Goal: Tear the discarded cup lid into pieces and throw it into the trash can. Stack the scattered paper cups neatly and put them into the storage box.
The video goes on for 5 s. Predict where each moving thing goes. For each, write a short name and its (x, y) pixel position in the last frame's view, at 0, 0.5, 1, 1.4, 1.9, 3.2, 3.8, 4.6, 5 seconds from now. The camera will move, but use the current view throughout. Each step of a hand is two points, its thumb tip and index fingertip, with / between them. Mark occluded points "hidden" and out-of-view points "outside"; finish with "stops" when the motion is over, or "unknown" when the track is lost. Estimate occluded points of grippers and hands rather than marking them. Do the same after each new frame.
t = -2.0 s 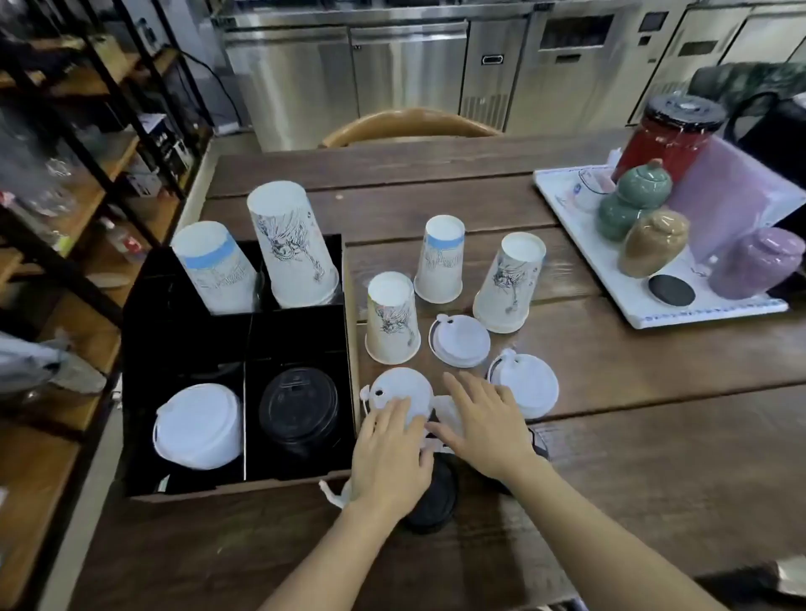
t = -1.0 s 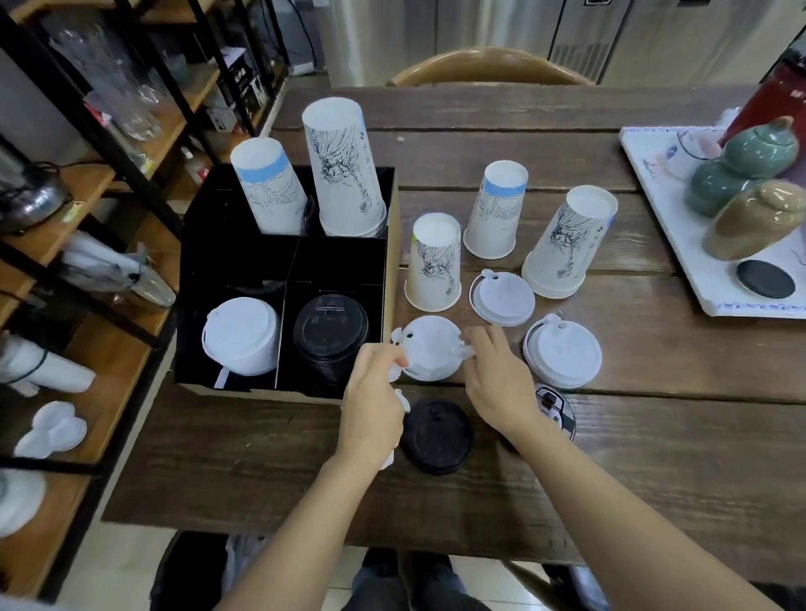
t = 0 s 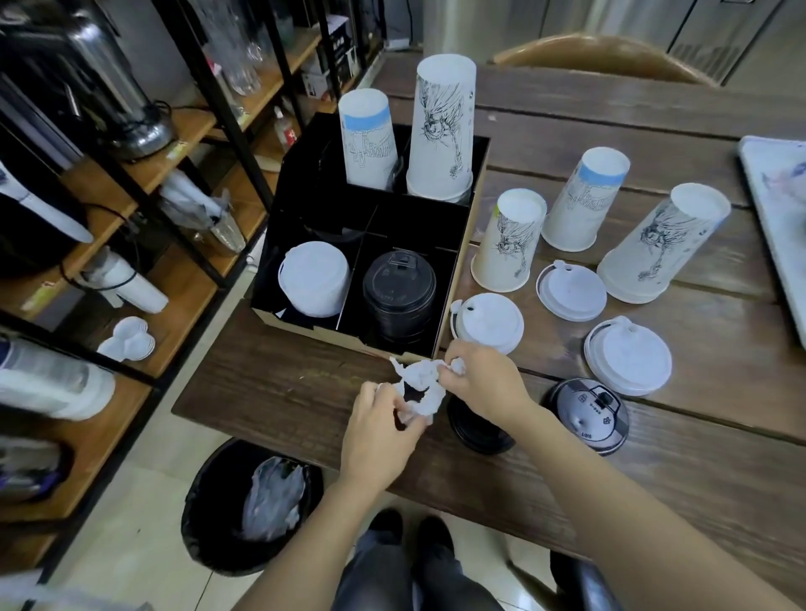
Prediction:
crumpled white lid scrap: (419, 383) (435, 372) (335, 390) (96, 480) (18, 563) hidden (48, 602) hidden hidden
left hand: (420, 412)/(404, 411) (382, 404)/(378, 414) (351, 380)/(337, 361) (147, 436)/(152, 479) (82, 562)/(49, 550) (241, 528)/(227, 516) outside (246, 295)/(240, 236) (487, 279)/(469, 226)
right hand: (440, 363)/(454, 369) (473, 362)/(475, 362) (394, 393)/(395, 395) (213, 450)/(241, 463) (156, 507)/(150, 510) (252, 519)/(248, 483) outside/(0, 433) (286, 320)/(345, 233) (519, 295)/(574, 239)

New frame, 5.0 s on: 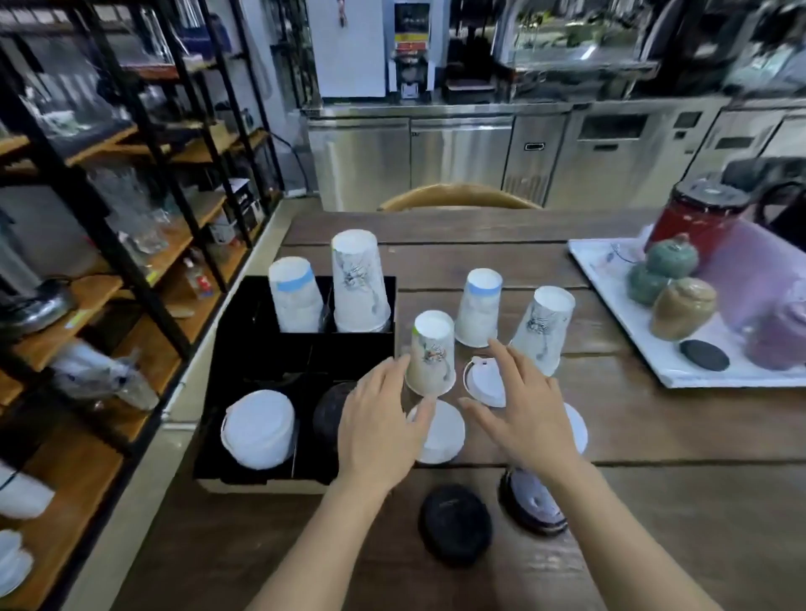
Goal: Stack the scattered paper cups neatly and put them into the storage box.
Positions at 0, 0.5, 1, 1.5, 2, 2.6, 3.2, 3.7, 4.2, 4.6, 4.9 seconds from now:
paper cup with green mark: (432, 353) (432, 353) (440, 337) (485, 232) (576, 241) (551, 322) (587, 250) (503, 251) (491, 302) (493, 292) (499, 245)
tall paper cup with ink drawing: (542, 329) (542, 329) (542, 329) (542, 329) (542, 329) (542, 329) (552, 282) (486, 285) (484, 331) (485, 328) (493, 290)
paper cup with blue band: (479, 307) (479, 307) (479, 307) (479, 307) (479, 307) (479, 307) (479, 307) (479, 307) (479, 307) (485, 325) (493, 284)
left hand: (431, 391)/(405, 349) (456, 338)/(429, 304) (461, 333)/(430, 321) (493, 242)/(469, 222) (571, 229)/(575, 214) (542, 287)/(537, 288) (561, 228)/(571, 230) (478, 224)/(492, 239) (470, 288)/(451, 289) (471, 279)/(481, 297) (474, 237)/(487, 250)
right hand: (459, 398)/(485, 344) (456, 346)/(477, 301) (438, 341)/(440, 317) (458, 244)/(491, 198) (554, 249)/(589, 229) (535, 338)/(583, 295) (547, 276)/(589, 251) (480, 278)/(509, 242) (505, 291)/(504, 301) (511, 284)/(488, 297) (519, 237)/(491, 243)

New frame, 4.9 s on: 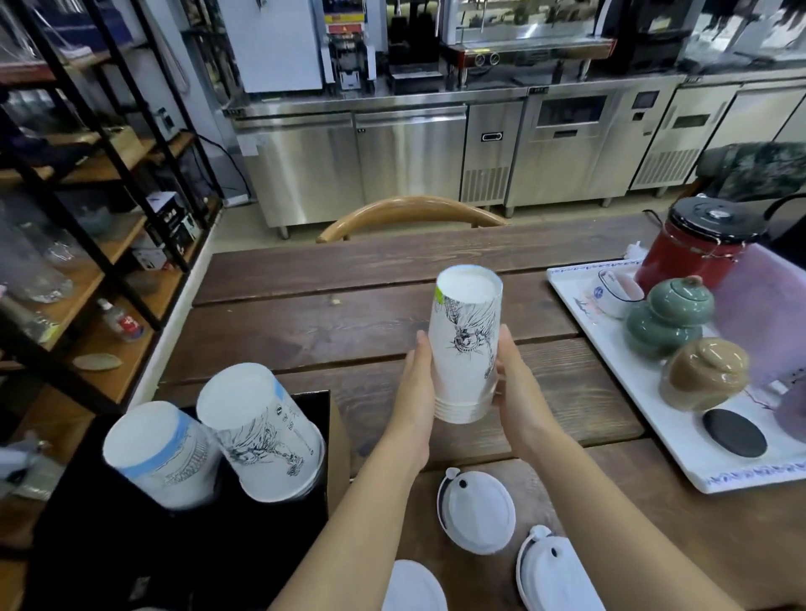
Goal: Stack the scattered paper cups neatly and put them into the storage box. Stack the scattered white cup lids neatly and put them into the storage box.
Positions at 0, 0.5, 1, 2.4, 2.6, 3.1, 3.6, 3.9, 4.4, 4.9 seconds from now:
paper cup with green mark: (465, 331) (393, 206) (227, 315) (239, 412) stops
tall paper cup with ink drawing: (462, 403) (356, 407) (202, 470) hidden hidden hidden hidden hidden hidden hidden
paper cup with blue band: (461, 417) (339, 467) (156, 533) hidden hidden hidden hidden hidden hidden hidden
white cup lid: (414, 588) (414, 588) (414, 588) (406, 597) (414, 601) (444, 529) (469, 507) stops
left hand: (427, 331)/(448, 336) (275, 218)/(342, 212) (138, 327)/(225, 318) outside/(369, 579) outside/(378, 578) (464, 605)/(400, 519) (458, 538)/(441, 513) (467, 529)/(446, 510) (473, 526)/(448, 505) (473, 522)/(448, 496)
right hand: (492, 328)/(452, 337) (436, 199)/(362, 201) (261, 299)/(235, 335) outside/(414, 556) outside/(419, 565) (470, 550)/(476, 502) (499, 517)/(510, 515) (502, 500)/(489, 484) (494, 507)/(489, 497) (486, 513)/(497, 488)

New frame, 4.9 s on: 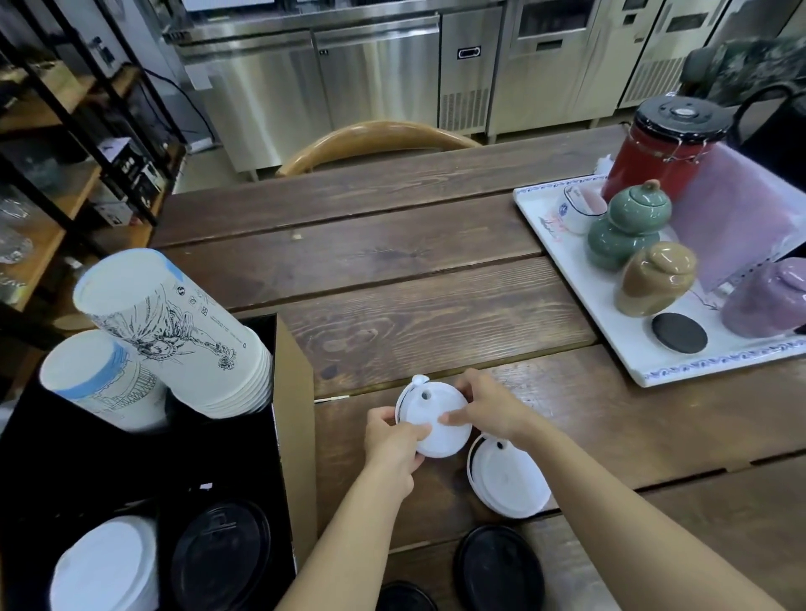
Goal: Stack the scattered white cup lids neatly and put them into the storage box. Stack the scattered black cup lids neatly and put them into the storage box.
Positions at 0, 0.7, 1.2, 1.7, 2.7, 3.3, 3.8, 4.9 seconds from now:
white cup lid: (435, 418) (510, 454) (518, 476) (509, 459) (80, 552) (48, 584) (77, 571) (86, 566)
white cup lid: (509, 475) (509, 475) (509, 475) (513, 500) outside hidden hidden hidden
left hand: (428, 426)/(407, 407) (495, 450)/(481, 445) (505, 470)/(492, 467) (507, 463)/(484, 442) (3, 562)/(41, 529) outside (26, 599)/outside outside/(347, 582)
right hand: (439, 417)/(452, 397) (519, 429)/(529, 432) (522, 458)/(528, 460) (508, 449)/(521, 435) (90, 535)/(138, 506) (52, 553)/(75, 544) (109, 522)/(113, 528) (369, 561)/(386, 521)

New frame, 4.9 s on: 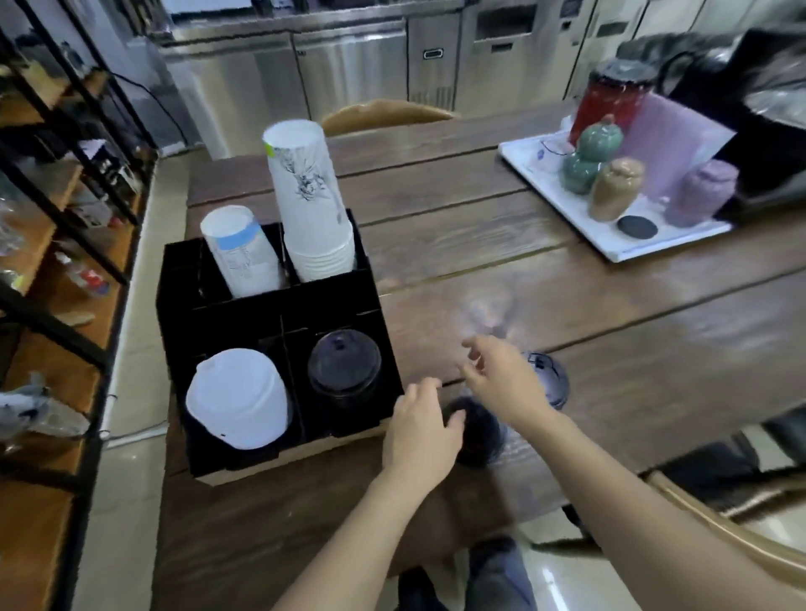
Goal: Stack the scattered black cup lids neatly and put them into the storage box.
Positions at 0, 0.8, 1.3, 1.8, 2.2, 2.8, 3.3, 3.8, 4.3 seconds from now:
black cup lid: (476, 432) (473, 428) (528, 373) (533, 384) (536, 376) (536, 374) (534, 346) (409, 297) (344, 346)
black cup lid: (547, 380) (547, 380) (547, 380) (547, 380) (545, 397) (543, 395) (541, 368) (418, 328) (351, 373)
left hand: (461, 402)/(441, 375) (480, 442)/(456, 420) (517, 364)/(503, 343) (525, 381)/(510, 354) (526, 352)/(526, 355) (523, 352)/(518, 359) (525, 339)/(509, 330) (387, 280)/(381, 281) (320, 337)/(314, 345)
right hand: (457, 355)/(461, 339) (485, 419)/(496, 389) (559, 359)/(562, 355) (562, 368)/(570, 369) (562, 358)/(555, 354) (554, 354)/(560, 372) (551, 329)/(547, 324) (425, 273)/(422, 278) (354, 319)/(363, 334)

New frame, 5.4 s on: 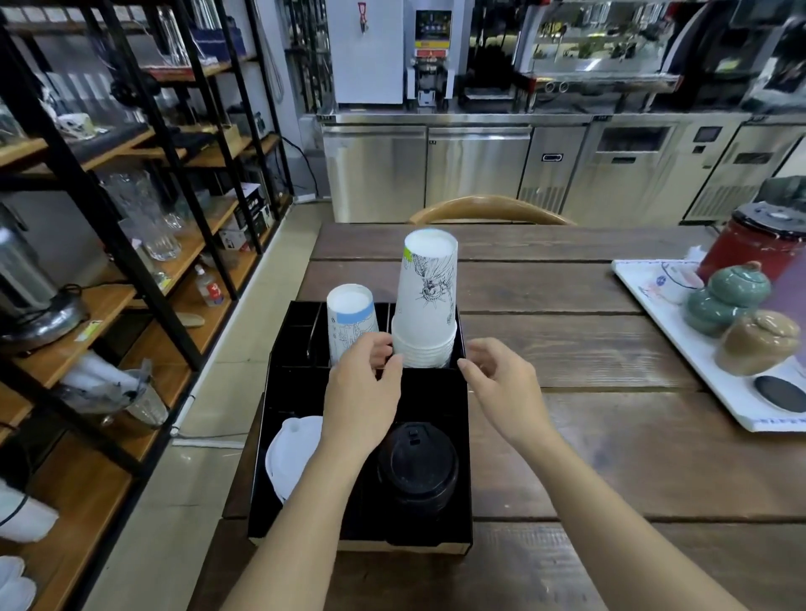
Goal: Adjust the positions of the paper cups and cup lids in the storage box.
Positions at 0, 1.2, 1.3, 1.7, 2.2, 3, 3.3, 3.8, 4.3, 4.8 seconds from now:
white cup lid: (293, 455) (293, 455) (293, 455) (293, 455) (293, 455) (293, 455) (293, 455) (293, 455) (293, 455) (312, 458)
left hand: (398, 348)/(394, 331) (321, 269)/(332, 269) (321, 269)/(333, 271) (319, 281)/(349, 294) (313, 289)/(334, 310) (368, 390)/(370, 381) (391, 429)/(383, 401) (394, 431)/(392, 416) (361, 413)/(367, 396) (287, 445)/(285, 416)
right hand: (459, 359)/(460, 344) (356, 363)/(351, 308) (350, 368)/(351, 309) (336, 372)/(351, 316) (334, 364)/(351, 316) (415, 396)/(412, 386) (434, 426)/(435, 410) (441, 431)/(440, 417) (427, 403)/(433, 388) (322, 441)/(322, 406)

